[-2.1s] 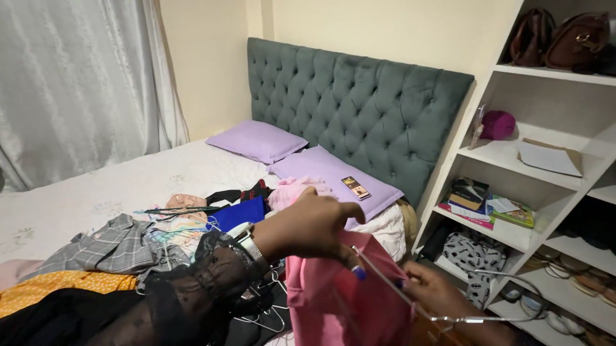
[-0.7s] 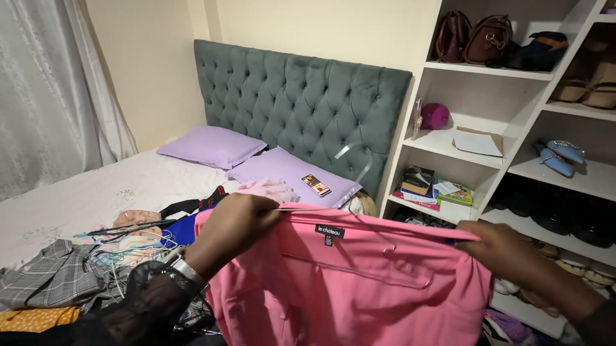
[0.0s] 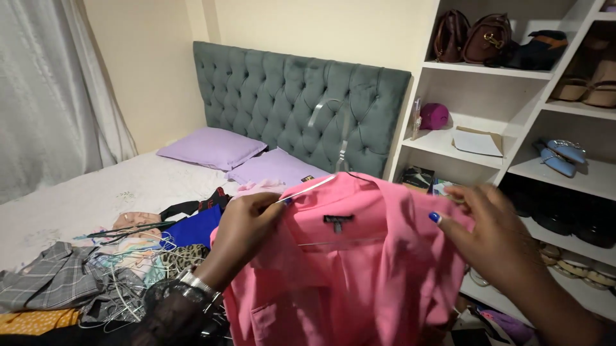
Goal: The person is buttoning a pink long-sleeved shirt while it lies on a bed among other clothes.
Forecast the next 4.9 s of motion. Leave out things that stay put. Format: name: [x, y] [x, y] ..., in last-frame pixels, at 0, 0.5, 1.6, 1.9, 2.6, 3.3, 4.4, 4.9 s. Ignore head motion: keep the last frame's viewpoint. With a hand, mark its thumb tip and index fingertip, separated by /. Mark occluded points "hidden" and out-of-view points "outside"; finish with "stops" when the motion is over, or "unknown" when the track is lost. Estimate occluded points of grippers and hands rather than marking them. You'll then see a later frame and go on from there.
pink long-sleeved shirt: [342, 284] [355, 283] [344, 289] [342, 301] [289, 300] [211, 341] [219, 329] [228, 329]
silver wire hanger: [342, 175] [371, 175] [357, 191] [349, 203] [313, 200] [202, 273] [173, 262] [173, 262]
left hand: [281, 204]/[280, 198] [297, 220]/[278, 194] [293, 218]/[280, 189] [280, 254]/[273, 232] [205, 332]/[215, 317] outside/[151, 335] [179, 340]/[183, 341] [188, 321]/[185, 321]
right hand: [433, 223]/[441, 195] [423, 207]/[418, 196] [409, 220]/[404, 206] [407, 223]/[405, 208] [359, 202]/[357, 190] [261, 253]/[261, 247] [243, 304]/[244, 309] [230, 292]/[233, 294]

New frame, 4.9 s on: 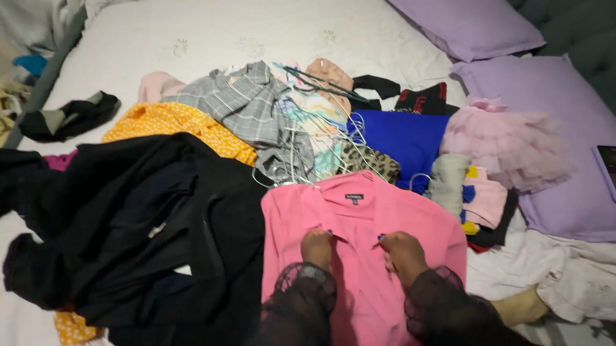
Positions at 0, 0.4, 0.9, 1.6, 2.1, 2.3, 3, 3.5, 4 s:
pink long-sleeved shirt: [361, 274] [360, 271] [359, 273] [356, 262] [355, 261] [356, 263] [354, 270] [353, 267] [355, 265]
left hand: [328, 231]/[326, 229] [329, 224]/[325, 235] [334, 244]/[324, 251] [333, 247]/[324, 252] [357, 241]/[350, 239] [347, 237]/[345, 238] [346, 244]/[341, 245] [346, 242]/[341, 249] [344, 238]/[345, 243]
right hand: [382, 240]/[385, 245] [376, 250]/[382, 251] [370, 235]/[370, 237] [371, 226]/[373, 231] [361, 213]/[354, 216] [361, 219]/[352, 223] [359, 240]/[361, 239] [358, 239]/[358, 239] [357, 235]/[352, 237]

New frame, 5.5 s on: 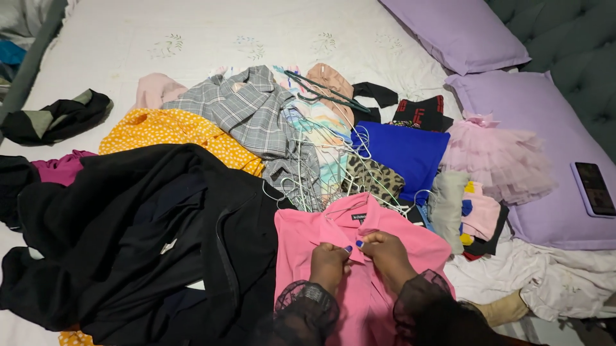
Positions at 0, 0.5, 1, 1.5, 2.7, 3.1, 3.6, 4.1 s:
left hand: [349, 248]/[348, 251] [351, 245]/[349, 250] [352, 240]/[356, 249] [355, 239]/[357, 240] [364, 230]/[368, 235] [361, 234]/[360, 240] [371, 248]/[366, 250] [365, 244]/[361, 251]
right hand: [359, 245]/[359, 244] [366, 242]/[364, 246] [363, 243]/[363, 245] [367, 236]/[365, 238] [374, 231]/[371, 229] [374, 227]/[370, 231] [383, 232]/[382, 230] [381, 270]/[383, 274]

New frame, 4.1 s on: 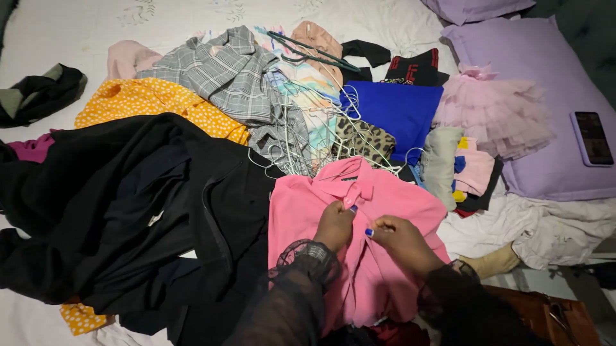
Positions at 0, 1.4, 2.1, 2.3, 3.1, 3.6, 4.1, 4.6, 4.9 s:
left hand: [354, 208]/[351, 215] [366, 251]/[360, 256] [364, 234]/[367, 240] [363, 233]/[364, 239] [358, 235]/[359, 240] [364, 240]/[363, 245] [369, 244]/[362, 245] [365, 241]/[366, 246] [357, 248]/[363, 247]
right hand: [370, 232]/[372, 235] [370, 243]/[371, 240] [373, 234]/[377, 240] [373, 235]/[376, 241] [375, 238]/[379, 242] [379, 241]/[378, 249] [373, 240]/[374, 255] [376, 239]/[376, 248] [377, 248]/[375, 254]

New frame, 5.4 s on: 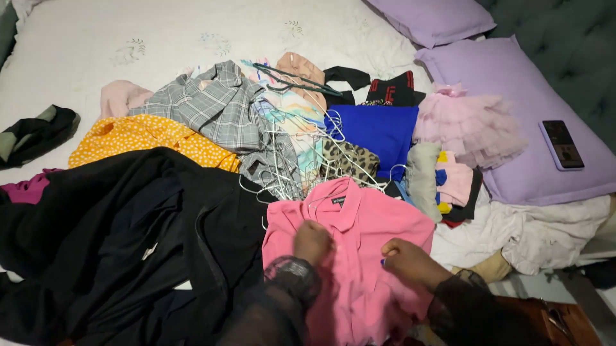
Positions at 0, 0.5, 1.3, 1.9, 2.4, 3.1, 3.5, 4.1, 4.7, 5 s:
pink long-sleeved shirt: [354, 264] [353, 264] [352, 267] [346, 236] [367, 194] [374, 183] [353, 202] [354, 198] [356, 196] [359, 196]
silver wire hanger: hidden [334, 190] [345, 190] [391, 130] outside [431, 2] hidden hidden hidden hidden
left hand: [320, 228]/[323, 234] [294, 220]/[287, 209] [305, 212]/[307, 213] [280, 178]/[280, 162] [256, 109]/[260, 111] [267, 110]/[267, 113] [292, 160]/[290, 164] [353, 202]/[352, 198] [355, 195]/[350, 191] [351, 191]/[352, 193]
right hand: [385, 265]/[383, 257] [380, 233]/[382, 228] [381, 228]/[381, 198] [423, 140]/[418, 135] [499, 39]/[492, 36] [467, 13]/[466, 9] [390, 135]/[389, 128] [386, 233]/[385, 238] [362, 199]/[365, 195] [360, 195]/[362, 198]

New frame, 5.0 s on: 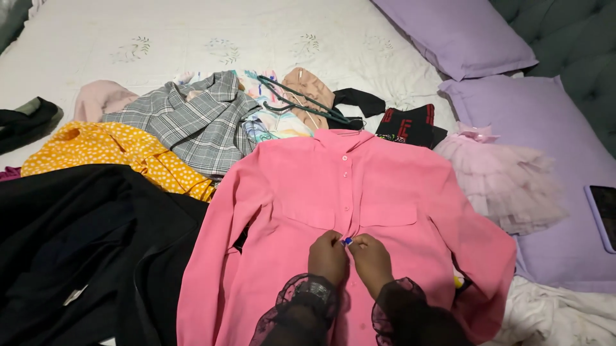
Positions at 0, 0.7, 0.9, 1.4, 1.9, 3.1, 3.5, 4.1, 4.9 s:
pink long-sleeved shirt: [348, 245] [343, 263] stops
left hand: [340, 238]/[340, 239] [334, 238]/[326, 246] [341, 239]/[333, 251] [336, 240]/[333, 249] [335, 240]/[337, 244] [342, 240]/[340, 245] [344, 234]/[339, 232] [349, 246]/[345, 240] [343, 246]/[342, 249]
right hand: [351, 242]/[353, 245] [351, 246]/[353, 245] [347, 248]/[347, 245] [348, 245]/[347, 247] [346, 246]/[347, 248] [353, 238]/[353, 248] [355, 241]/[350, 242] [352, 238]/[352, 236] [354, 279]/[359, 288]

